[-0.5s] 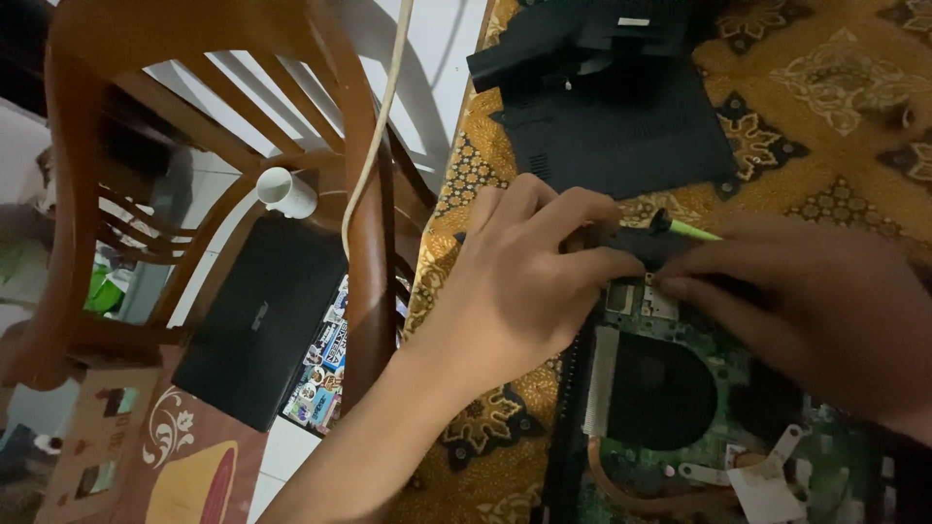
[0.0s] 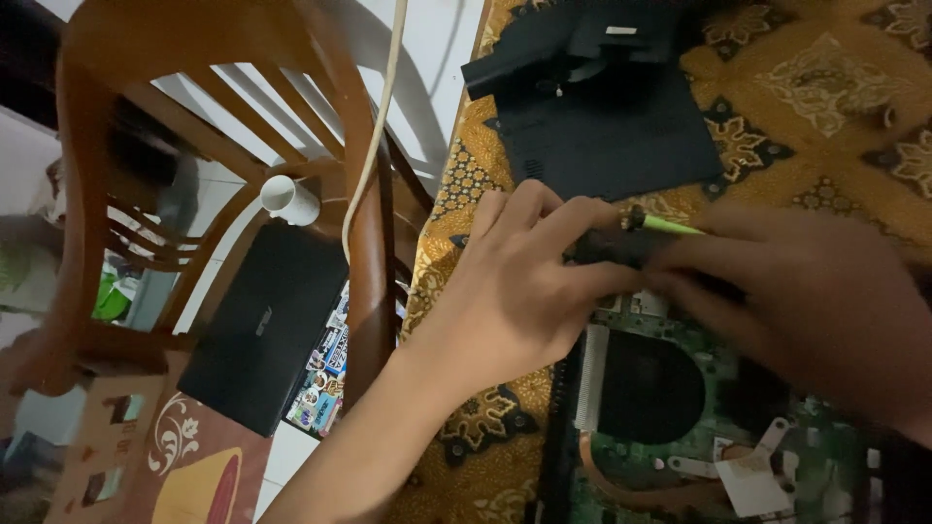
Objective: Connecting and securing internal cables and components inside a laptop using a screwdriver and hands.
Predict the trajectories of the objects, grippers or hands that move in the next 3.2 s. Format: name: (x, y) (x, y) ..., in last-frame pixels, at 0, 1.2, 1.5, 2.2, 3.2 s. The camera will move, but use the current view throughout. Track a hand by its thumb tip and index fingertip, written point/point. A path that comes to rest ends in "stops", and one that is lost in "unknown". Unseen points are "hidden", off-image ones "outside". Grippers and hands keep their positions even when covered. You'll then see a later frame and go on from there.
thin black antenna cable with connector: hidden hidden (635, 272) (643, 270) (653, 279)
left hand: (594, 265)/(635, 282) (632, 275)/(637, 288) (577, 249)/(613, 275) (601, 255)/(639, 283) (659, 292)/(656, 277)
right hand: (668, 286)/(658, 269) (675, 281)/(641, 261) (669, 281)/(643, 266) (667, 277)/(653, 270) (670, 275)/(653, 264)

